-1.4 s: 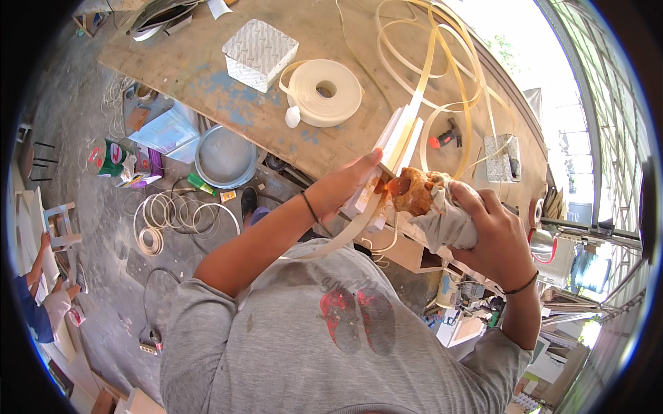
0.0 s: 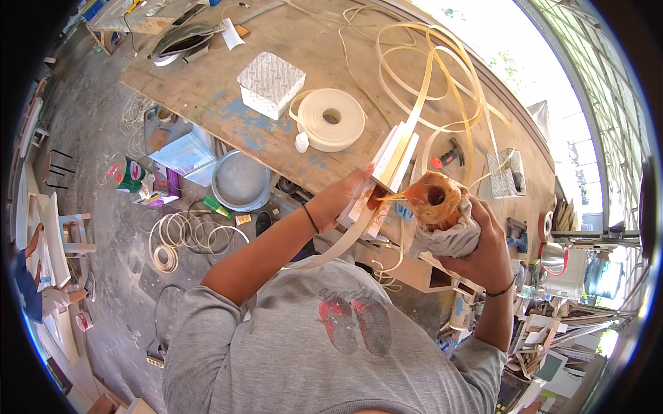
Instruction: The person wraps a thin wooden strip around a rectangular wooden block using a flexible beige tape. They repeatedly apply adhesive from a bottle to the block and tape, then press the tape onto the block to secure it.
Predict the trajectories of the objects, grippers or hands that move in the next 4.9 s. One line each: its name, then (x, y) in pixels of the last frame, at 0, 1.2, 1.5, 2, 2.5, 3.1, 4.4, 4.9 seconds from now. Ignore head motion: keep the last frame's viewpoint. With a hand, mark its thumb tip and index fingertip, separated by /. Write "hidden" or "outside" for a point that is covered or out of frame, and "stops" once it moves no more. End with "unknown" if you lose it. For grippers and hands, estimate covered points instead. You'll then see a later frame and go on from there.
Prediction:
cloth-wrapped glue bottle: (441, 215) (470, 212) (483, 211) (492, 208) (521, 221) (513, 248) (506, 270) (506, 270)
white wooden guide block: (383, 176) (383, 174) (382, 172) (383, 171) (384, 170) (368, 165) (334, 181) (268, 232)
long beige edge banding strip: (412, 119) (416, 117) (416, 117) (415, 122) (415, 126) (402, 129) (407, 109) (375, 138)
left hand: (373, 164)/(392, 181) (371, 158)/(391, 177) (371, 154)/(391, 175) (371, 151)/(393, 175) (378, 154)/(391, 177) (368, 170)/(364, 178) (304, 223)/(310, 202) (237, 277)/(255, 242)
right hand: (445, 253)/(464, 194) (442, 253)/(477, 198) (447, 243)/(482, 193) (451, 241)/(486, 193) (473, 258)/(500, 213) (492, 249)/(512, 248) (422, 124)/(395, 103) (462, 81)/(452, 70)

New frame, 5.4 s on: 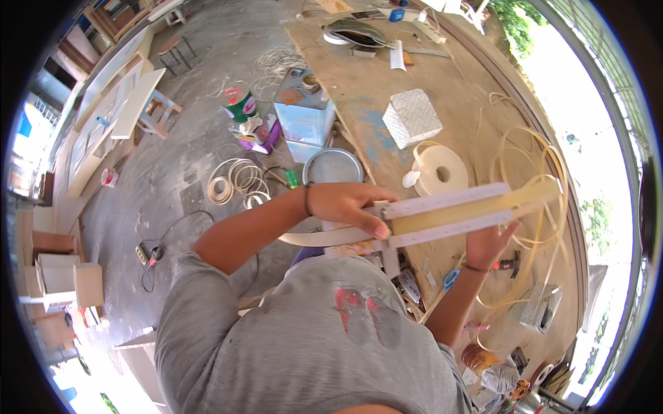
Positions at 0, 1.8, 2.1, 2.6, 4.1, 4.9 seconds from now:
white wooden guide block: (425, 220) (373, 242) (420, 217) (453, 232) (477, 226) (481, 223)
long beige edge banding strip: (515, 199) (464, 232) (495, 206) (528, 222) (558, 210) (557, 208)
left hand: (384, 239)/(399, 219) (338, 253)/(358, 234) (374, 239)/(389, 217) (408, 250)/(421, 229) (347, 217)/(343, 217) (446, 247)/(445, 224)
right hand: (522, 225)/(497, 194) (606, 241)/(600, 225) (528, 226)/(510, 200) (537, 228)/(533, 213) (561, 220)/(555, 202) (553, 219)/(549, 202)

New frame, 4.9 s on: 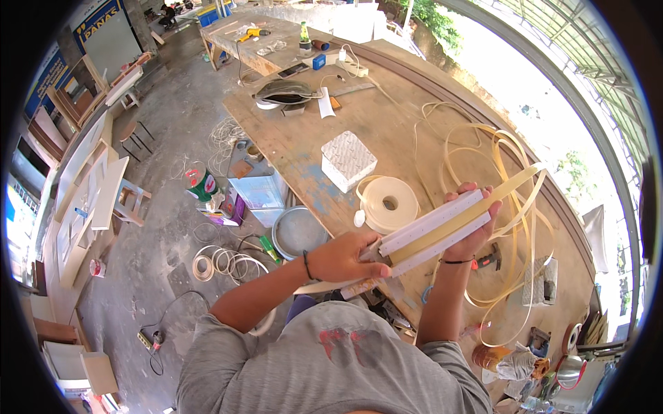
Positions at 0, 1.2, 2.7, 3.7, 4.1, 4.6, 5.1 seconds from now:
white wooden guide block: (420, 240) (391, 250) (338, 279) (339, 284) (354, 254) (372, 246) (375, 263)
long beige edge banding strip: (495, 195) (457, 206) (428, 244) (440, 239) (429, 207) (439, 201) (440, 233)
left hand: (387, 274)/(386, 253) (362, 283)/(359, 266) (301, 306)/(308, 285) (300, 309)/(311, 289) (328, 276)/(329, 267) (351, 270)/(342, 251) (354, 287)/(341, 265)
right hand: (500, 205)/(489, 191) (461, 215)/(447, 198) (540, 190)/(528, 173) (544, 179)/(540, 168) (494, 195)/(467, 177) (454, 199)/(436, 182) (455, 190)/(452, 188)

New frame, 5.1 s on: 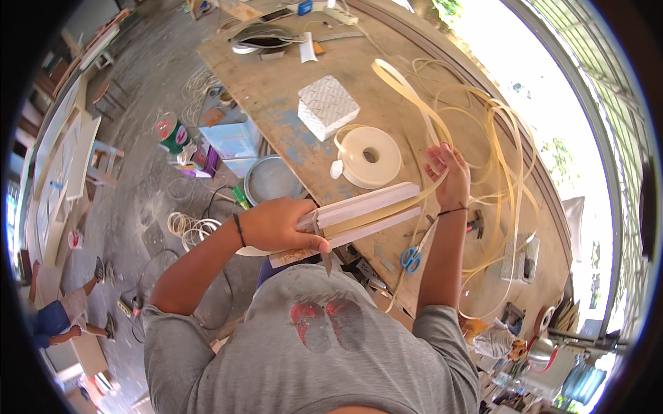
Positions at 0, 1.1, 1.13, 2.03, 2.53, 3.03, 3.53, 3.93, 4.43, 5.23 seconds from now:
white wooden guide block: (352, 220) (346, 214) (344, 212) (301, 193) (309, 203) (257, 207) (290, 176) (319, 183) (324, 200) (359, 227)
long beige edge banding strip: (427, 193) (428, 190) (428, 187) (378, 144) (399, 152) (397, 157) (351, 107) (360, 119) (371, 130) (409, 177)
left hand: (329, 248)/(314, 221) (313, 231)/(311, 217) (309, 230)/(308, 217) (255, 201)/(263, 203) (258, 233)/(267, 207) (227, 222)/(244, 211) (261, 175)/(275, 186) (272, 196)/(290, 195) (265, 251)/(287, 210) (353, 223)/(360, 239)
right hand: (445, 149)/(441, 145) (453, 194)/(438, 176) (455, 190)/(441, 173) (425, 167)/(400, 147) (432, 161)/(415, 144) (513, 138)/(488, 122) (360, 178)/(333, 160) (360, 176)/(337, 166) (370, 193)/(347, 181) (487, 344)/(503, 346)

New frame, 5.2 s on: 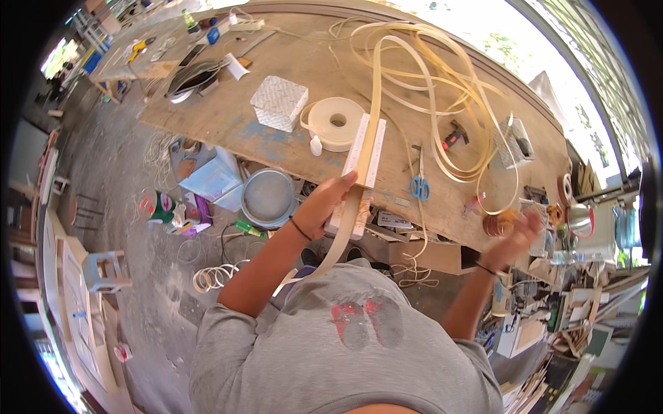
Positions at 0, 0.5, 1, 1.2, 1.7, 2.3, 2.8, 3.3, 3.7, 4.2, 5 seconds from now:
cloth-wrapped glue bottle: (514, 225) (522, 219) (521, 209) (537, 211) (464, 202) (422, 215) (413, 206) (410, 203) (412, 203) (413, 203) (408, 199)
white wooden guide block: (358, 174) (386, 175) (369, 174) (370, 177) (356, 177) (357, 176) (352, 173) stops
long beige edge banding strip: (375, 112) (399, 113) (379, 113) (373, 111) (357, 114) (355, 114) (347, 110) stops
left hand: (352, 171)/(365, 185) (379, 171)/(385, 184) (359, 174)/(369, 184) (367, 176)/(368, 192) (346, 172)/(365, 182) (350, 176)/(364, 184) (345, 171)/(359, 182) (343, 171)/(358, 181) (345, 172)/(359, 182) (347, 172)/(360, 183) (346, 167)/(357, 181)
right hand: (522, 215)/(538, 212) (522, 226)/(547, 234) (521, 203)/(541, 201) (532, 208)/(556, 199) (457, 228)/(469, 171) (444, 242)/(417, 182) (437, 230)/(400, 175) (435, 230)/(395, 172) (436, 231)/(397, 170) (437, 231)/(398, 170) (431, 229)/(396, 165)

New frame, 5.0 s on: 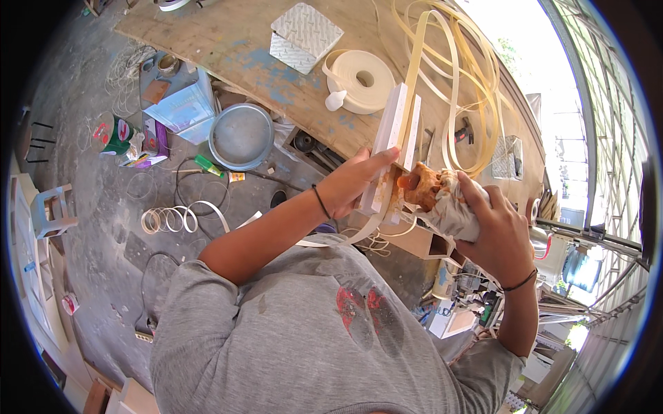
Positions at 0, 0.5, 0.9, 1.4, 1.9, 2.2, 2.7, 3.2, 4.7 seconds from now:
cloth-wrapped glue bottle: (445, 203) (448, 203) (449, 204) (453, 208) (460, 207) (465, 209) (465, 222) (473, 221) (499, 220)
long beige edge banding strip: (411, 81) (414, 82) (412, 83) (413, 83) (419, 84) (422, 88) (423, 88) (428, 90) (426, 79)
left hand: (397, 149)/(392, 162) (395, 150)/(396, 159) (393, 151)/(395, 158) (392, 148)/(396, 159) (394, 148)/(398, 158) (393, 149)/(401, 161) (395, 147)/(405, 163) (398, 150)/(407, 167) (396, 148)/(397, 157)
right hand: (463, 241)/(460, 174) (465, 242)/(469, 176) (465, 244)/(471, 177) (464, 247)/(480, 183) (458, 241)/(492, 185) (455, 244)/(496, 187) (449, 256)/(494, 200) (452, 253)/(496, 203) (467, 250)/(502, 216)

